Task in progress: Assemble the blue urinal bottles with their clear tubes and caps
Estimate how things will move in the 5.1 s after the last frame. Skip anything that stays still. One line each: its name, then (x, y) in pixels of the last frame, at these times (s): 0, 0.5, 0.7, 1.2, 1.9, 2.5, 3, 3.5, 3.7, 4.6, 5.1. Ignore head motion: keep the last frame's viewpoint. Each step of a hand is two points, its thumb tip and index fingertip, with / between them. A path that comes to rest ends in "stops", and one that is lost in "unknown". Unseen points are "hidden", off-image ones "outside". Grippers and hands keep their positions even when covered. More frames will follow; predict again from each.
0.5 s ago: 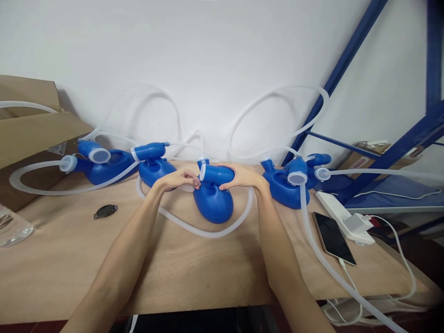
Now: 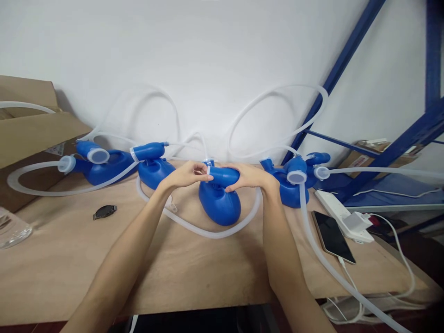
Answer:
blue funnel cup: (224, 176) (227, 179) (227, 178) (215, 178) (214, 178) (216, 180) (216, 179) (216, 180) (217, 180) (213, 180) (212, 180)
white plastic ring: (209, 171) (178, 188) (186, 202) stops
clear flexible tube: (175, 219) (176, 216) (176, 217) (178, 231) (178, 231) (176, 231) (176, 229) (177, 229) (176, 229) (178, 220) (179, 218)
left hand: (213, 181)/(207, 180) (181, 191)/(176, 190) (185, 190)/(184, 184) (208, 184)/(208, 169) (206, 185)/(205, 170) (207, 187)/(204, 173) (208, 186)/(203, 174) (208, 186)/(203, 174) (209, 187)/(203, 174) (214, 190)/(206, 179) (214, 190)/(201, 182)
right hand: (225, 191)/(215, 167) (231, 193)/(220, 169) (227, 193)/(218, 167) (227, 168)/(225, 171) (231, 170)/(236, 181) (239, 173)/(240, 180) (240, 174)/(242, 179) (244, 176)/(245, 180) (245, 176)/(246, 181) (221, 183)/(220, 178) (219, 183)/(242, 185)

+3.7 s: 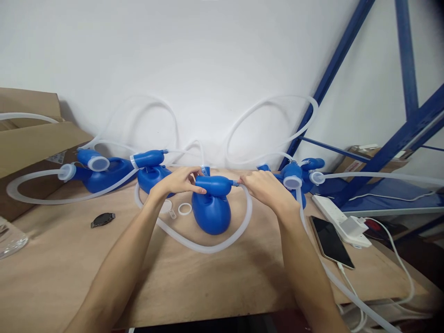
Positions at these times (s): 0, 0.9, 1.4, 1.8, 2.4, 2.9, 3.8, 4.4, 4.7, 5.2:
blue urinal bottle: (212, 214) (210, 213) (210, 214) (210, 213) (213, 212) (218, 221) (219, 222) (218, 223) (219, 222) (227, 216)
blue funnel cup: (214, 186) (211, 186) (210, 186) (213, 185) (224, 195) (228, 200) (229, 200) (227, 201) (228, 201) (241, 197)
clear flexible tube: (175, 236) (177, 227) (178, 224) (178, 223) (165, 258) (171, 259) (172, 260) (172, 260) (171, 258) (170, 256)
left hand: (207, 193)/(202, 181) (212, 196)/(204, 185) (212, 196)/(200, 188) (215, 194)/(204, 184) (204, 173)/(206, 164) (208, 183)/(213, 181) (211, 180)/(213, 179) (208, 182)/(212, 183) (208, 183)/(212, 185) (205, 176)/(210, 171)
right hand: (242, 182)/(243, 186) (219, 189)/(217, 184) (217, 189)/(239, 190) (228, 185)/(234, 178) (221, 208)/(214, 187) (228, 213)/(217, 197) (228, 214)/(218, 198) (229, 214)/(217, 197) (230, 214)/(217, 198) (239, 206)/(233, 186)

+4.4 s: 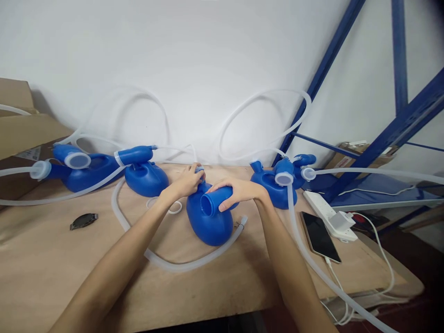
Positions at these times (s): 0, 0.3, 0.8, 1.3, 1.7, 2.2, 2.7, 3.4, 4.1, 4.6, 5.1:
blue urinal bottle: (208, 221) (208, 221) (217, 214) (222, 213) (220, 214) (221, 210) (221, 209) (220, 210) (223, 209) (223, 207) (223, 204)
blue funnel cup: (217, 199) (218, 199) (231, 194) (241, 192) (246, 193) (246, 189) (244, 187) (245, 189) (248, 189) (248, 186) (248, 184)
white plastic ring: hidden hidden hidden hidden (198, 175) (194, 180) (196, 181) (194, 180) (174, 200) (160, 214) (160, 214)
clear flexible tube: (158, 262) (156, 260) (156, 258) (159, 258) (159, 256) (149, 266) stops
left hand: (199, 180)/(204, 180) (199, 180)/(203, 182) (196, 173)/(201, 168) (197, 177)/(200, 176) (190, 168)/(192, 167) (193, 176)/(188, 177) (206, 179)/(188, 181) (203, 176)/(192, 184) (192, 174)/(177, 182) (181, 198)/(186, 182) (200, 196)/(201, 181)
right hand: (218, 213)/(206, 195) (219, 213)/(207, 196) (229, 205)/(224, 183) (225, 203)/(248, 175) (229, 202)/(248, 177) (231, 200)/(257, 170) (231, 198)/(246, 170) (232, 200)/(247, 171) (235, 200)/(250, 171) unknown

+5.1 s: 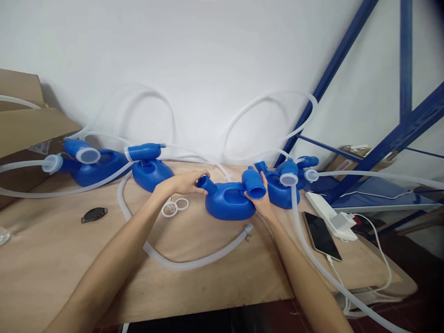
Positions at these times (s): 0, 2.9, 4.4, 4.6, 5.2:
blue urinal bottle: (229, 203) (246, 188) (241, 187) stops
blue funnel cup: (253, 183) (249, 162) (244, 161) stops
clear flexible tube: (159, 259) (153, 252) (130, 264) stops
blue urinal bottle: (151, 174) (151, 174) (155, 181) (169, 186) (177, 185)
blue funnel cup: (145, 152) (145, 152) (160, 156) (174, 161) (178, 161)
clear cap with strap: (127, 154) (127, 154) (142, 155) (159, 162) (163, 164)
left hand: (208, 194)/(208, 180) (224, 206)/(225, 197) (156, 153)/(153, 152) (171, 164)/(173, 153) (173, 172)/(167, 161)
right hand: (243, 191)/(259, 170) (263, 182)/(260, 178) (170, 173)/(169, 156) (174, 173)/(176, 150) (179, 170)/(178, 152)

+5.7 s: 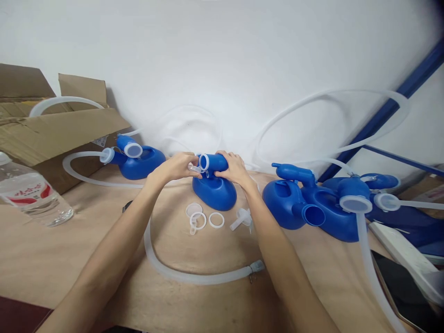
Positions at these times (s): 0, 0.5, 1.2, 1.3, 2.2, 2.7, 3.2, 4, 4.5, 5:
blue funnel cup: (216, 163) (218, 161) (216, 163) (217, 163) (216, 163) (216, 166) (210, 166) (214, 158) (217, 153) (185, 131)
clear cap with strap: (194, 167) (192, 179) (190, 197) (192, 207) (215, 233) stops
white plastic ring: (204, 163) (207, 158) (204, 161) (205, 161) (200, 187) (201, 216) stops
clear flexible tube: (205, 110) (205, 110) (205, 110) (205, 110) (205, 110) (205, 110) (205, 110) (206, 111) (208, 112) (223, 165)
left hand: (202, 177)/(194, 169) (212, 175)/(206, 175) (209, 185)/(204, 179) (209, 184)/(203, 179) (203, 193)/(198, 186) (212, 169)/(210, 160) (204, 164)/(201, 164) (205, 150)/(203, 155) (214, 150)/(209, 145) (179, 138)/(171, 112)
right hand: (214, 172)/(215, 153) (215, 170)/(219, 153) (213, 171)/(218, 154) (213, 171)/(218, 154) (218, 176)/(223, 150) (230, 167)/(229, 163) (228, 168)/(224, 169) (224, 164)/(242, 167) (226, 160)/(239, 167) (239, 177)/(252, 184)

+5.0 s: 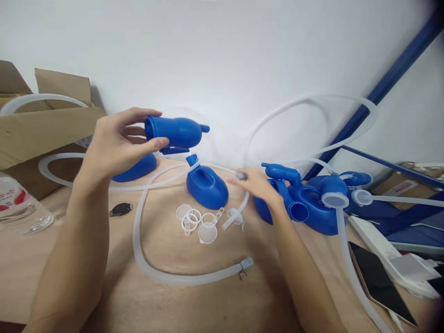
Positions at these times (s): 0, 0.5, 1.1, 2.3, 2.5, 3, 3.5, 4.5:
blue urinal bottle: (207, 188) (207, 188) (207, 188) (207, 188) (207, 188) (207, 188) (201, 185) (198, 192)
blue funnel cup: (175, 132) (148, 111) (164, 130) (170, 143) (168, 158) (149, 150) (150, 160) (152, 155)
clear flexible tube: (214, 166) (214, 167) (215, 168) (245, 194) (250, 194) (241, 187) (237, 173) hidden
left hand: (168, 140)/(160, 113) (138, 117)/(128, 94) (155, 129)/(149, 111) (151, 128)/(155, 114) (159, 137)/(165, 131) (139, 123)/(144, 126) (154, 136)/(156, 142) (157, 131)/(155, 138)

